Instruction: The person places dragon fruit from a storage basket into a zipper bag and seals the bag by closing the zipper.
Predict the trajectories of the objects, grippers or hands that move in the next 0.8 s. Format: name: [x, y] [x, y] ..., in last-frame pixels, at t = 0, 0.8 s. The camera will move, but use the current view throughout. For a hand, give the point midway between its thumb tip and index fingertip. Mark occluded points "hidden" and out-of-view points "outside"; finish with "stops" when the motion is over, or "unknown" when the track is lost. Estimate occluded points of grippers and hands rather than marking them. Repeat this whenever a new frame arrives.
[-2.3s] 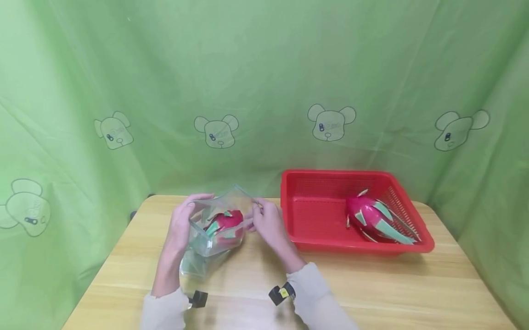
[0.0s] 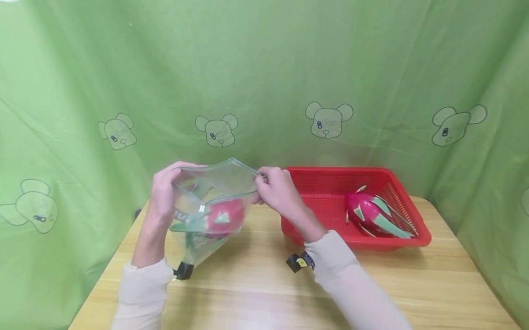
pink dragon fruit: [221, 220] [230, 233]
left hand: [205, 166] [201, 155]
right hand: [268, 178] [266, 158]

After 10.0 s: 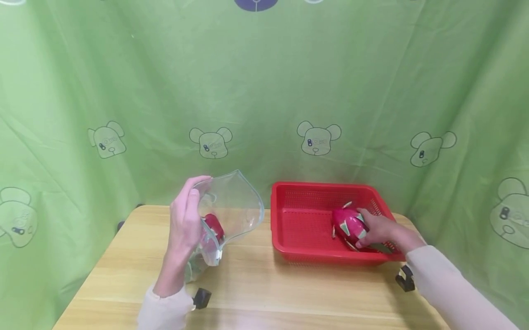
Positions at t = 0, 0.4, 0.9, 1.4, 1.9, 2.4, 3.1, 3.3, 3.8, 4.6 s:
pink dragon fruit: [356, 227] [354, 228] [351, 227] [351, 226] [351, 227] [354, 224] [368, 206] [374, 201] [386, 199] [400, 201]
right hand: [367, 224] [372, 233] [370, 234] [370, 225] [366, 230] [373, 219] [386, 209] [394, 205] [407, 203] [421, 211]

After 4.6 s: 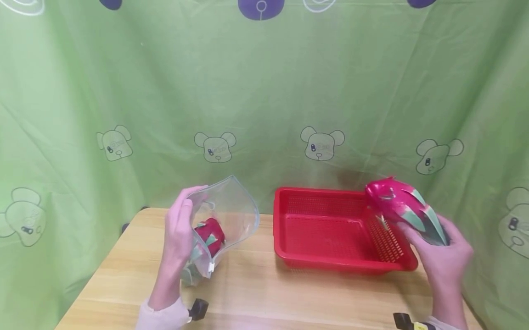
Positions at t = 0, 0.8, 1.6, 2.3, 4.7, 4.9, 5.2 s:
pink dragon fruit: [404, 208] [414, 200] [443, 202] [438, 204] hidden hidden hidden
right hand: [426, 219] [438, 223] [457, 220] [462, 219] unknown

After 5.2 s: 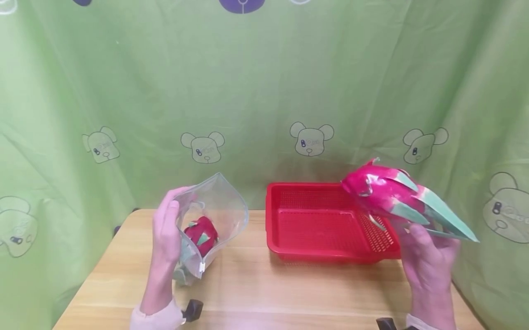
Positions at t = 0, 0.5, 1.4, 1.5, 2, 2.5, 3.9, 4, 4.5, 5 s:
pink dragon fruit: hidden [376, 194] [349, 192] [347, 192] [337, 192] [322, 193] [288, 198] [284, 198] [268, 201] [255, 202]

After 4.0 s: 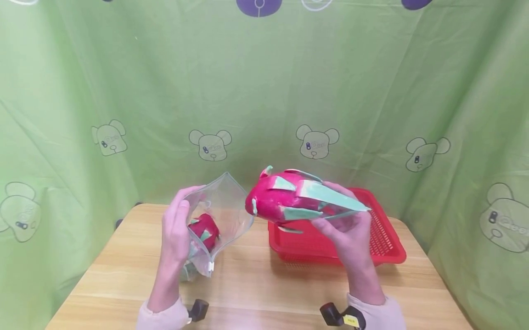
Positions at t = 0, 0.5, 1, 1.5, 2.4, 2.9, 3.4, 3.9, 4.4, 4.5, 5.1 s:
clear zipper bag: [214, 224] [213, 224] [211, 226] [208, 229] [206, 233] stops
pink dragon fruit: [203, 233] [203, 234] [203, 234] [203, 234] [202, 238] [201, 239] [202, 244] hidden hidden hidden hidden
pink dragon fruit: [292, 198] [276, 199] [264, 200] [252, 205] [234, 207] [228, 211] [220, 217] [216, 224] [214, 231] [214, 231] [211, 233]
right hand: [332, 199] [316, 199] [301, 198] [288, 199] [262, 201] [253, 206] [243, 215] [235, 220] [228, 225] [227, 226] [221, 231]

